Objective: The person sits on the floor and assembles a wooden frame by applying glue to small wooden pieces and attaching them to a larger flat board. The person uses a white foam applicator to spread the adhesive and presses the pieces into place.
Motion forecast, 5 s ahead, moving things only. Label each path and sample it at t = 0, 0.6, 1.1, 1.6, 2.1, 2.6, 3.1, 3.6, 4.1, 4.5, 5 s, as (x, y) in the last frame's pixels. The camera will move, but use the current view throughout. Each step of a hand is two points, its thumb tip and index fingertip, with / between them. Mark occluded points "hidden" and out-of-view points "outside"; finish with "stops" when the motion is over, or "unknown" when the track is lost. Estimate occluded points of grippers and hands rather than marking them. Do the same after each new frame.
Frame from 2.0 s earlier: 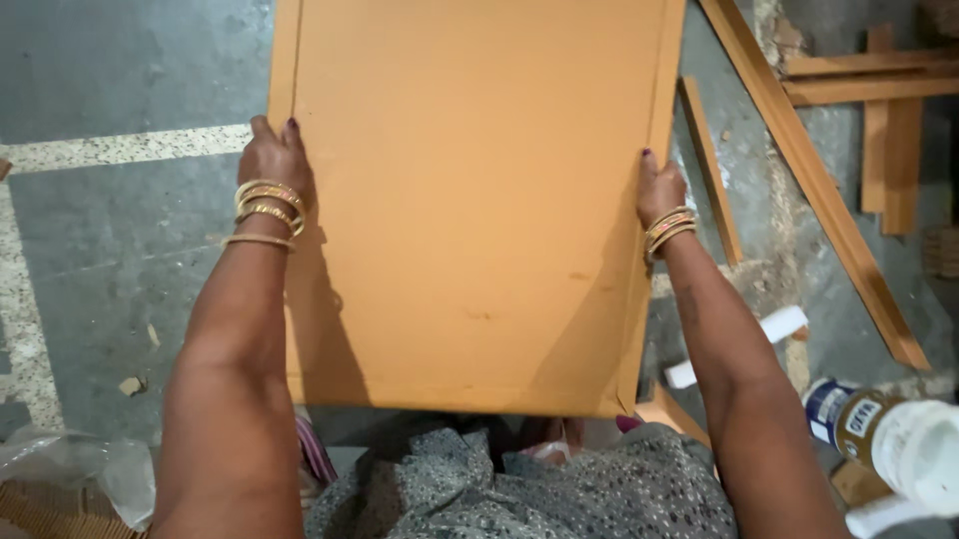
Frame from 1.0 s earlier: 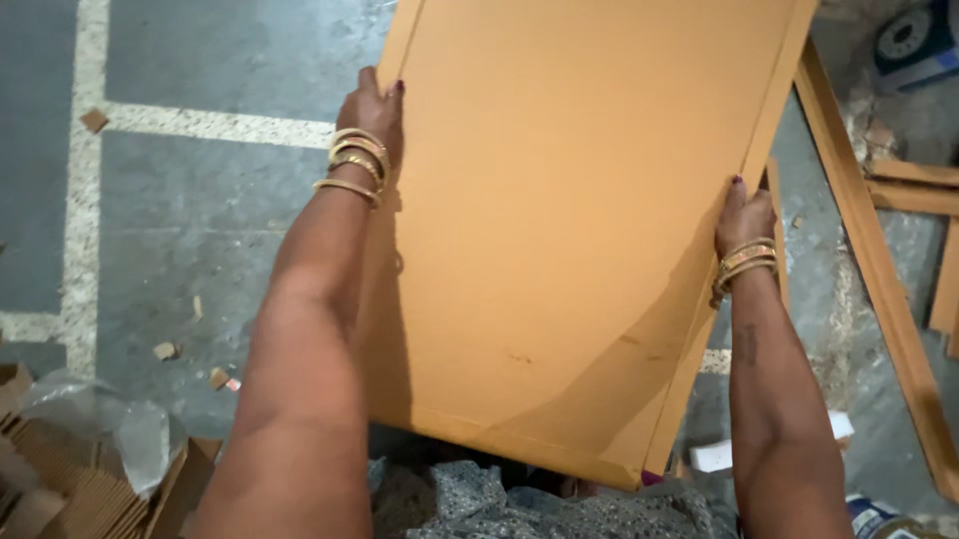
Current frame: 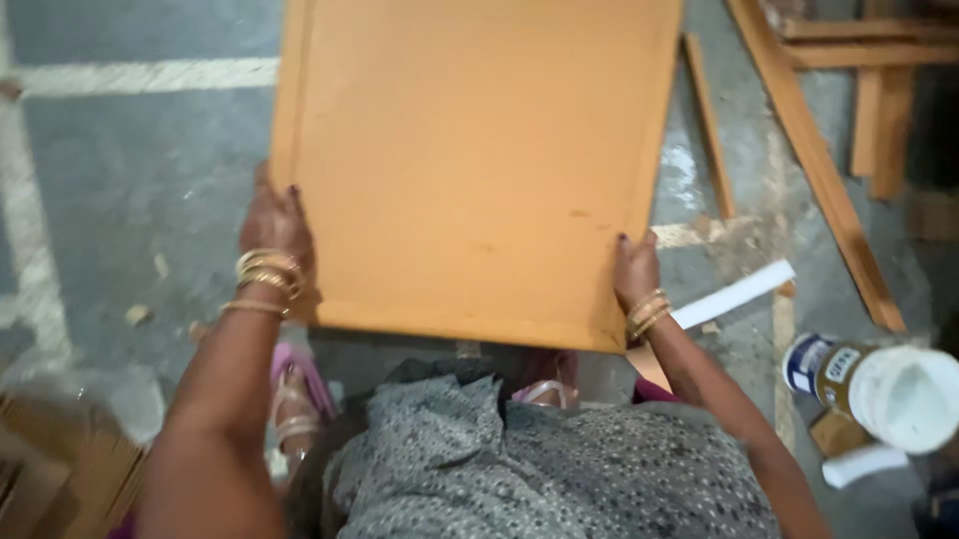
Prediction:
left hand: (292, 184)/(267, 161) (298, 61)/(275, 64) (305, 87)/(275, 53) (271, 203)/(231, 163) (380, 293)/(321, 225) (394, 345)/(405, 275) (337, 265)/(303, 218) (261, 233)/(286, 246) (287, 247)/(293, 247) (298, 239)/(307, 234) (302, 228)/(299, 231)
right hand: (624, 235)/(636, 231) (623, 120)/(632, 135) (610, 134)/(627, 137) (596, 229)/(630, 201) (559, 305)/(596, 249) (554, 355)/(551, 293) (615, 311)/(614, 254) (679, 236)/(708, 218) (592, 289)/(590, 287) (584, 275)/(577, 267) (586, 271)/(585, 257)

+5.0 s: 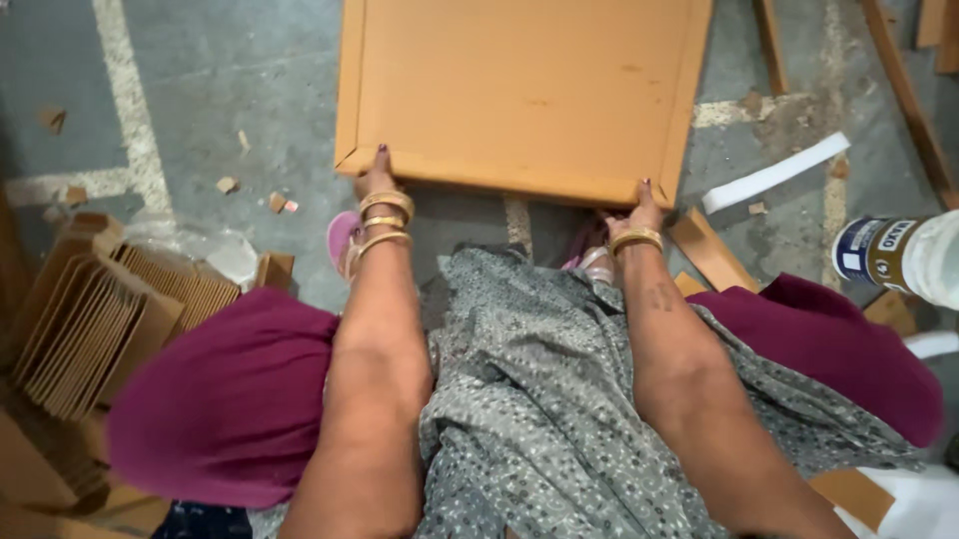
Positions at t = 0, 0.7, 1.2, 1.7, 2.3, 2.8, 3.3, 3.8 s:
left hand: (385, 144)/(380, 153) (349, 116)/(357, 127) (374, 110)/(374, 120) (459, 117)/(457, 137) (462, 109)/(458, 126) (384, 114)/(390, 133) (394, 99)/(393, 114) (484, 129)/(475, 153)
right hand: (641, 172)/(639, 165) (607, 112)/(606, 115) (648, 136)/(648, 139) (580, 118)/(584, 118) (560, 112)/(565, 120) (642, 130)/(631, 136) (635, 118)/(635, 129) (565, 131)/(577, 133)

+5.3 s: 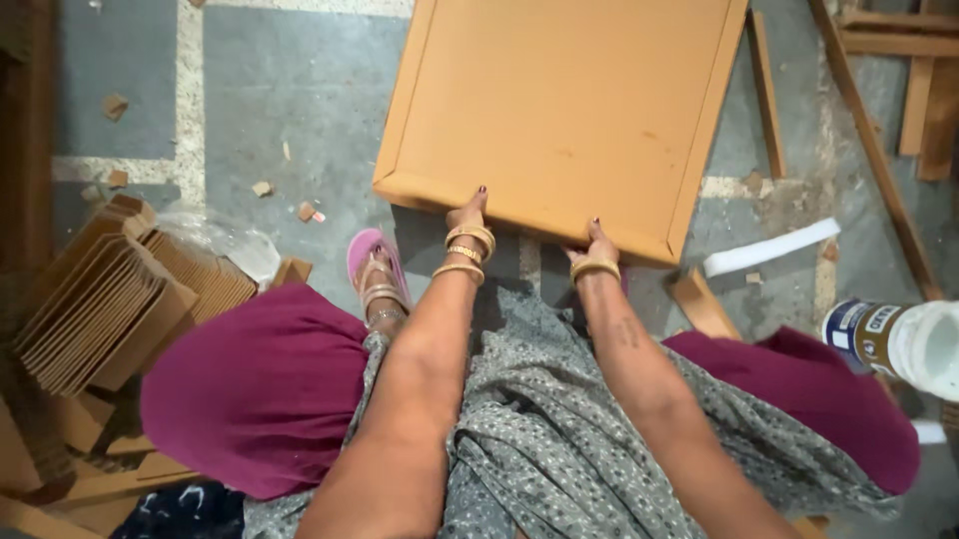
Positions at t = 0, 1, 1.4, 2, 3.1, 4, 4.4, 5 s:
left hand: (484, 187)/(482, 206) (651, 176)/(628, 134) (529, 105)/(495, 78) (454, 110)/(417, 94) (439, 151)/(425, 145) (423, 139)/(404, 153) (435, 103)/(413, 117) (451, 53)/(432, 58)
right hand: (594, 214)/(595, 207) (648, 121)/(599, 96) (560, 115)/(518, 83) (485, 5)/(434, 7) (603, 133)/(622, 115) (697, 190)/(709, 214) (696, 164)/(710, 186) (701, 109)/(711, 129)

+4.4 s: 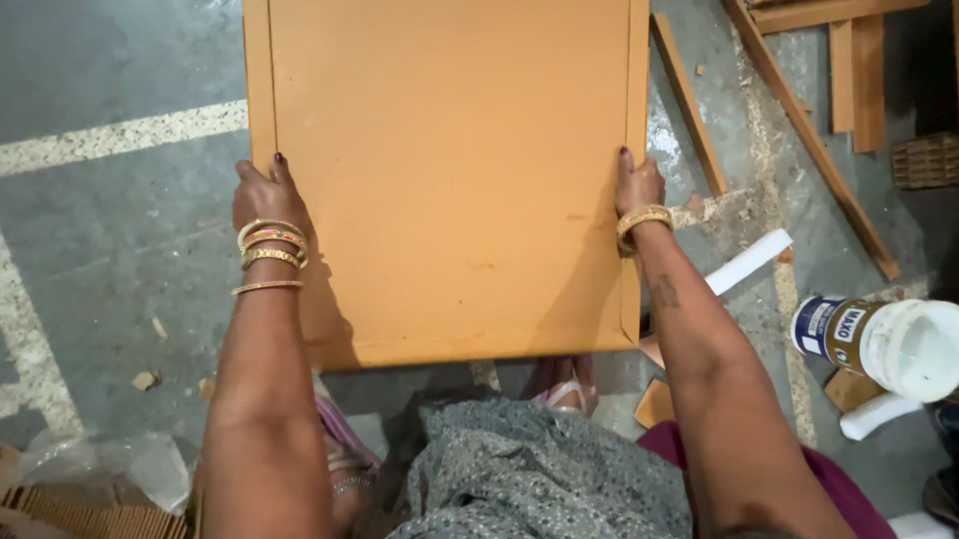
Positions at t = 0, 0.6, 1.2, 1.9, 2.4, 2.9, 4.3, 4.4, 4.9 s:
left hand: (280, 155)/(257, 174) (280, 71)/(255, 78) (264, 187)/(236, 196) (272, 120)/(251, 142) (272, 35)/(276, 38) outside outside/(232, 2) outside outside
right hand: (624, 149)/(642, 165) (624, 71)/(638, 90) (636, 172)/(651, 185) (656, 122)/(664, 149) (665, 26)/(671, 65) outside/(668, 16) (655, 9)/(659, 51) outside/(661, 35) (633, 30)/(646, 48)

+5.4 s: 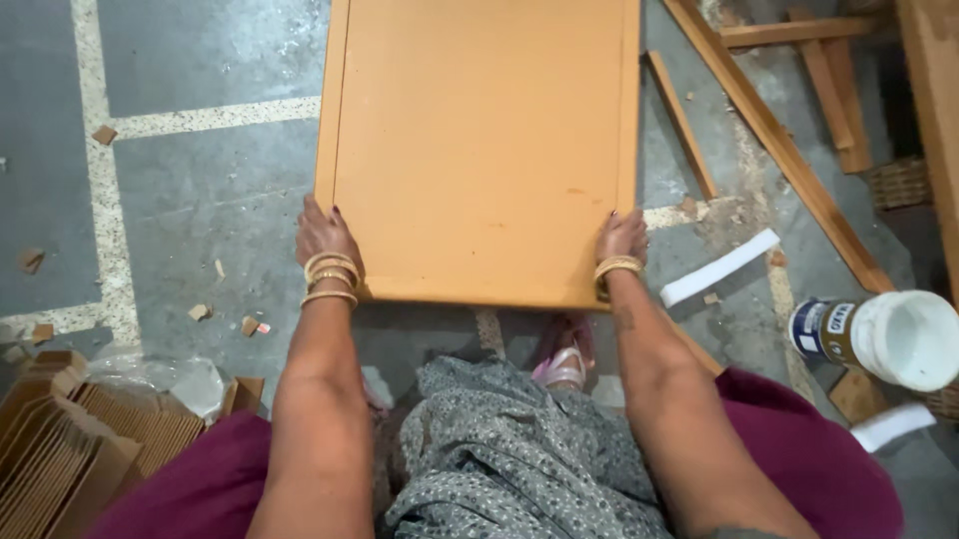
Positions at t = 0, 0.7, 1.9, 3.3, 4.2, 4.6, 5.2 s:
folded cardboard corner piece: hidden hidden hidden (83, 522) (364, 379) (646, 242) (545, 238)
nested cardboard corner pieces: hidden hidden hidden (87, 507) (397, 322) (635, 233) (538, 242)
left hand: (334, 211)/(311, 201) (491, 260)/(475, 233) outside (109, 483)/(86, 482) (341, 393)/(339, 393) (611, 304)/(636, 296) (533, 267)/(523, 250)
right hand: (614, 213)/(633, 214) (469, 275)/(461, 258) (495, 209)/(496, 207) (557, 264)/(563, 259) (539, 296)/(459, 291) (640, 261)/(622, 231) (555, 260)/(571, 247)

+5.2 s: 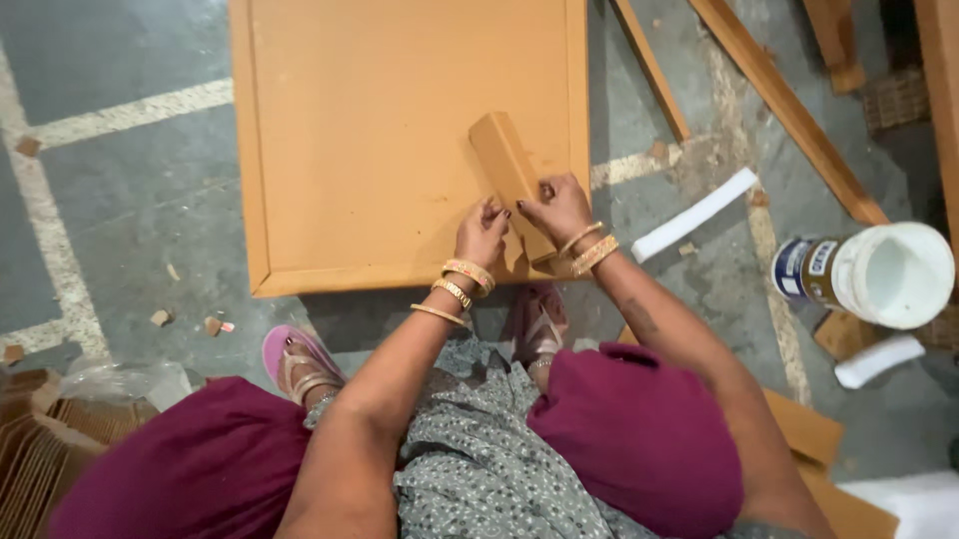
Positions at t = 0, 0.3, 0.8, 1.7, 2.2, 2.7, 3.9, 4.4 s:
folded cardboard corner piece: (512, 183) (514, 183) (530, 191) (610, 156) (604, 172) (616, 183) (636, 242) (663, 245)
nested cardboard corner pieces: (509, 189) (499, 177) (499, 158) stops
long white foam strip: (695, 216) (695, 216) (695, 216) (695, 216) (695, 216) (710, 205) outside outside
left hand: (504, 216)/(494, 201) (513, 204)/(503, 204) (537, 217)/(527, 196) (550, 222)/(550, 201) (527, 209)/(521, 212) (546, 205)/(556, 207) (569, 252)/(567, 259) (590, 254)/(587, 257)
right hand: (522, 205)/(541, 188) (518, 210)/(534, 187) (538, 231)/(537, 205) (614, 181)/(614, 167) (698, 202)/(696, 211) (678, 204)/(701, 215) outside (944, 318)/(934, 314)

